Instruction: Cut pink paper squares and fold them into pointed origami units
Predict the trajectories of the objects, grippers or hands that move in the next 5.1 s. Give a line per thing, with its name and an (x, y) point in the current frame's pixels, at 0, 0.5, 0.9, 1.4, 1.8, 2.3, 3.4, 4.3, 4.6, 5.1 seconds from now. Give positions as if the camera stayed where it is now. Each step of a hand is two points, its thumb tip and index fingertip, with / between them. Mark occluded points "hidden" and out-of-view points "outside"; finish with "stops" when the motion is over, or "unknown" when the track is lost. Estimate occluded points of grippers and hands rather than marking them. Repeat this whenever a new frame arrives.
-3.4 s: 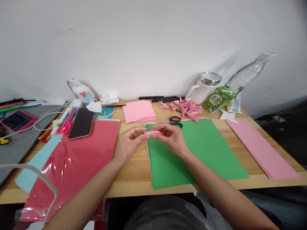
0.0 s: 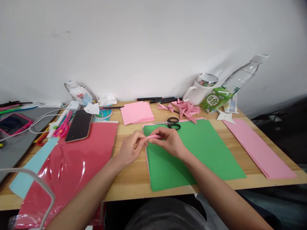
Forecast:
folded pink origami unit: (151, 137) (152, 137) (150, 136) (147, 138) (145, 142) (147, 143) (145, 142) (141, 137) (143, 136) (148, 135)
left hand: (147, 140)/(146, 142) (148, 140)/(153, 137) (147, 141)/(152, 139) (149, 136)/(148, 143) (149, 141)/(148, 149) (150, 143)/(149, 148) (149, 142)/(148, 146) (146, 135)/(143, 139) (145, 134)/(148, 137) (150, 138)/(148, 139)
right hand: (149, 141)/(151, 138) (147, 142)/(149, 141) (151, 140)/(152, 139) (153, 133)/(150, 136) (150, 140)/(149, 143) (151, 139)/(152, 145) (149, 141)/(152, 143) (159, 148)/(161, 152) (160, 167)/(161, 169) (150, 140)/(150, 137)

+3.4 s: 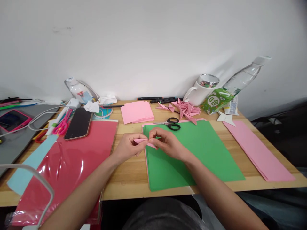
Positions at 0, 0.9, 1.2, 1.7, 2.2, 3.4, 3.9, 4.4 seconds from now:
folded pink origami unit: (145, 142) (140, 137) (143, 135) (147, 135) (150, 138) (158, 132) (170, 121) (179, 107)
left hand: (149, 142)/(148, 146) (145, 135)/(143, 139) (145, 134)/(148, 137) (149, 137)/(148, 138) (152, 141)/(155, 144) (146, 137)/(141, 146) (133, 131)/(133, 125) (129, 128)/(131, 118)
right hand: (148, 140)/(151, 143) (159, 148)/(160, 152) (159, 168)/(160, 169) (149, 139)/(149, 137) (153, 132)/(154, 136) (151, 135)/(153, 131) (164, 121)/(170, 119) (187, 109)/(196, 104)

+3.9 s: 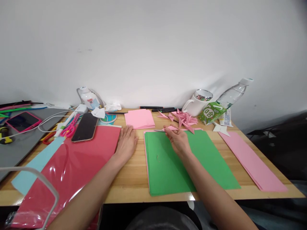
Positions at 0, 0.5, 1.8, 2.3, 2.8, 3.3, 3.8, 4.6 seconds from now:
folded pink origami unit: (171, 128) (179, 116) hidden hidden hidden hidden hidden hidden
pink paper square: (140, 118) (137, 118) (170, 152) (169, 164) (169, 175) (167, 156) (168, 157) (171, 155)
left hand: (136, 136)/(135, 131) (133, 133)/(135, 124) (160, 153)/(161, 154) (158, 154)/(158, 156) (165, 186)/(169, 169) (162, 163)/(166, 156) (160, 162)/(161, 160) (163, 160)/(166, 157)
right hand: (165, 128)/(170, 126) (186, 118)/(194, 115) (182, 158)/(178, 154) (177, 154)/(172, 148) (173, 180)/(165, 162) (172, 164)/(164, 151) (179, 165)/(170, 154) (182, 159)/(173, 155)

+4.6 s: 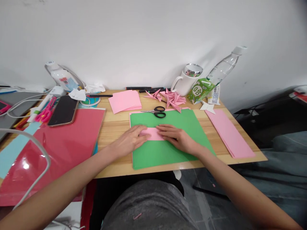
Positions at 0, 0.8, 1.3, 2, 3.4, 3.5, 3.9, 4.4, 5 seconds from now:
left hand: (145, 140)/(150, 137) (144, 141)/(153, 138) (146, 142)/(155, 140) (143, 139)/(153, 138) (144, 141)/(155, 141) (143, 141)/(154, 141) (141, 140)/(155, 142) (142, 140)/(156, 141) (143, 140)/(152, 136)
right hand: (164, 137)/(155, 134) (164, 134)/(158, 135) (166, 136)/(158, 136) (165, 137)/(158, 137) (165, 139)/(159, 140) (165, 139)/(159, 140) (165, 139)/(160, 141) (167, 138)/(156, 133) (154, 156)/(153, 140)

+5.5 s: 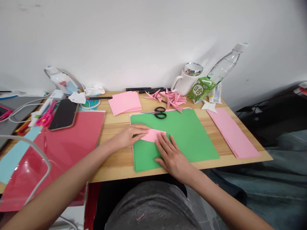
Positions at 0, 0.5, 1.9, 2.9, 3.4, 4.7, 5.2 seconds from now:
left hand: (146, 135)/(151, 135) (151, 135)/(146, 136) (144, 136)/(147, 136) (145, 140)/(146, 134) (144, 141)/(145, 135) (140, 140)/(142, 138) (138, 140)/(147, 137)
right hand: (156, 157)/(154, 142) (159, 152)/(156, 142) (158, 144)/(156, 144) (153, 142)/(156, 136) (152, 143)/(160, 135) (153, 140)/(155, 135) (153, 139)/(153, 134)

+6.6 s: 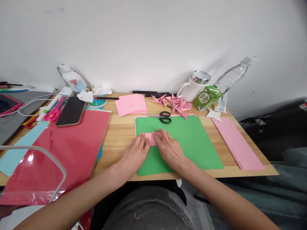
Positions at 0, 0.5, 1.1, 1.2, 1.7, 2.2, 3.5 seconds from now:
left hand: (140, 149)/(147, 139) (136, 149)/(145, 140) (140, 148)/(143, 139) (139, 147)/(142, 138) (143, 144)/(142, 134) (143, 136)/(142, 143) (140, 145)/(148, 135)
right hand: (158, 140)/(153, 134) (170, 140)/(165, 133) (156, 139)/(153, 133) (156, 138)/(153, 133) (156, 138)/(155, 129) (155, 143)/(159, 124) (151, 133)/(151, 126)

